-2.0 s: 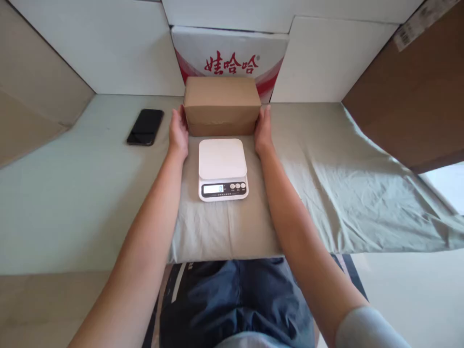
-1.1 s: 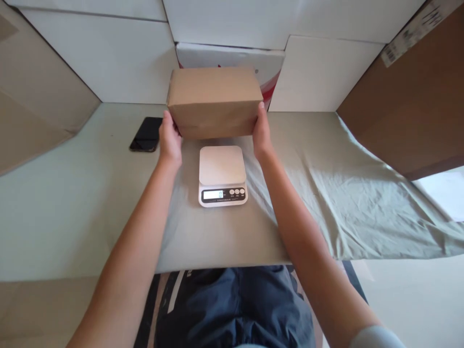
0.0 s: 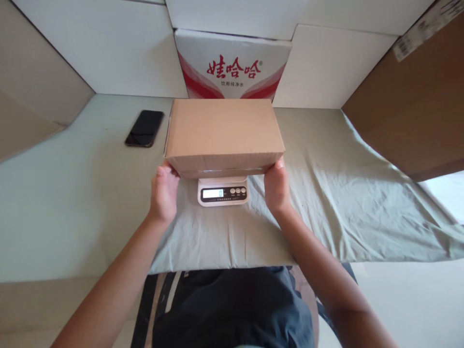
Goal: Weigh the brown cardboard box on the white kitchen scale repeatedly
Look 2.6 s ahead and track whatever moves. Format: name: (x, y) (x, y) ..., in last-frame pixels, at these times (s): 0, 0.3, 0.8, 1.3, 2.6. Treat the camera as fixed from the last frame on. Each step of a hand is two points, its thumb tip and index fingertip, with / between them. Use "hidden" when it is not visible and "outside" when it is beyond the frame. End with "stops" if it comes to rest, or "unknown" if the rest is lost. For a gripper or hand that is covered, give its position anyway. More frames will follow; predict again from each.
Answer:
left hand: (151, 166)/(190, 160) (151, 165)/(191, 161) (152, 163)/(191, 160) (130, 161)/(160, 138) (158, 164)/(181, 146)
right hand: (278, 158)/(261, 140) (278, 158)/(260, 141) (276, 157)/(262, 139) (297, 152)/(281, 132) (282, 163)/(268, 135)

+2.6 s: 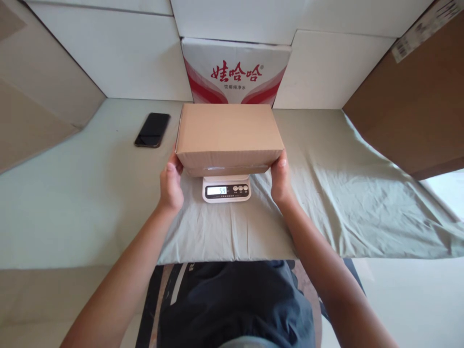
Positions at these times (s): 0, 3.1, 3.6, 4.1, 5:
small brown cardboard box: (230, 139) (228, 113) (228, 113) (223, 108) (230, 133)
left hand: (167, 162)/(187, 146) (180, 110)/(198, 113) (183, 110)/(200, 115) (179, 110)/(198, 114) (171, 151)/(194, 144)
right hand: (282, 161)/(269, 135) (262, 115)/(257, 106) (259, 116)/(254, 106) (254, 112)/(247, 101) (270, 153)/(267, 127)

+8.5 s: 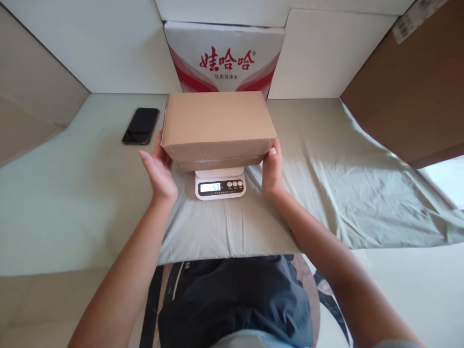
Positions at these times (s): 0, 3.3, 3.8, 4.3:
small brown cardboard box: (218, 131) (215, 104) (213, 98) (208, 88)
left hand: (136, 150)/(168, 132) (158, 102)/(181, 106) unknown
right hand: (271, 148)/(262, 129) (254, 102)/(249, 97) unknown

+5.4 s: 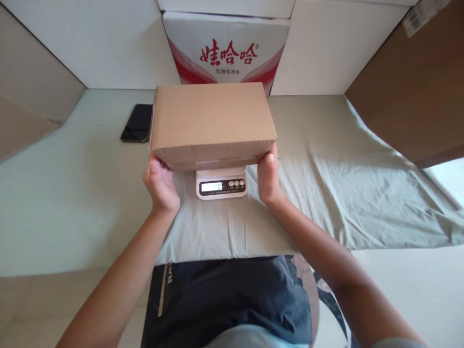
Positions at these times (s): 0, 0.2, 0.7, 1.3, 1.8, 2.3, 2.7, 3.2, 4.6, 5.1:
small brown cardboard box: (212, 127) (214, 127) (216, 128) (215, 129) (215, 129) (215, 130) (216, 129) (216, 129) (221, 84) (220, 96)
left hand: (149, 161)/(172, 158) (147, 161)/(170, 161) (150, 160)/(171, 156) (150, 160)/(167, 148) (144, 158)/(166, 146) (148, 159)/(172, 150) (147, 159)/(172, 149) (149, 157)/(172, 147) (123, 91)/(181, 101) (168, 93)/(192, 103)
right hand: (270, 155)/(258, 127) (270, 157)/(258, 130) (270, 154)/(259, 127) (270, 154)/(260, 128) (274, 151)/(267, 124) (273, 152)/(264, 125) (270, 153)/(259, 129) (270, 152)/(258, 129) (281, 105)/(266, 83) unknown

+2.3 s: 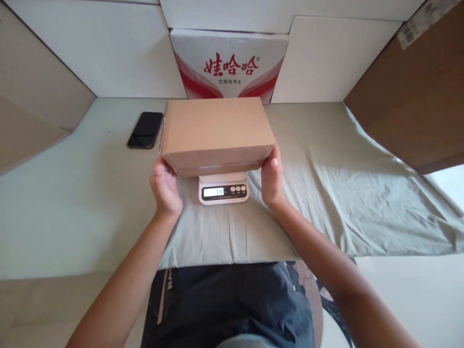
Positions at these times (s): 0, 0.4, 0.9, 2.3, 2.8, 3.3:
small brown cardboard box: (218, 137) (218, 137) (218, 136) (224, 94) (222, 104) (220, 108)
left hand: (153, 165)/(176, 156) (153, 165)/(175, 154) (155, 163)/(176, 153) (133, 103)/(185, 110) (173, 102)/(195, 110) (173, 107)/(194, 115)
right hand: (273, 159)/(265, 132) (271, 159)/(260, 136) (270, 158)/(259, 135) (280, 114)/(266, 92) unknown

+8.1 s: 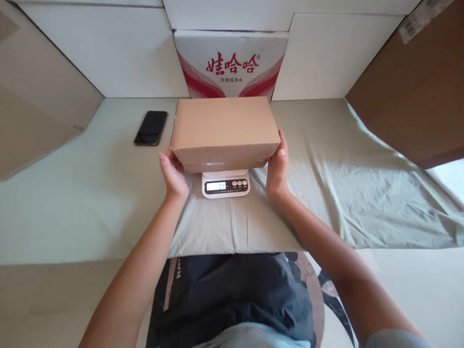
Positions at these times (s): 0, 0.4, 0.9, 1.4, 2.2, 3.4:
small brown cardboard box: (225, 134) (225, 134) (225, 134) (223, 135) (228, 131) (221, 108)
left hand: (150, 151)/(182, 140) (144, 153)/(176, 136) (156, 154)/(184, 139) (158, 159)/(187, 152) (139, 145)/(190, 140) (157, 110)/(183, 108)
right hand: (281, 150)/(278, 129) (283, 148)/(277, 129) (280, 147)/(276, 128) (277, 150)/(267, 130) (277, 148)/(265, 127) (257, 109)/(252, 103)

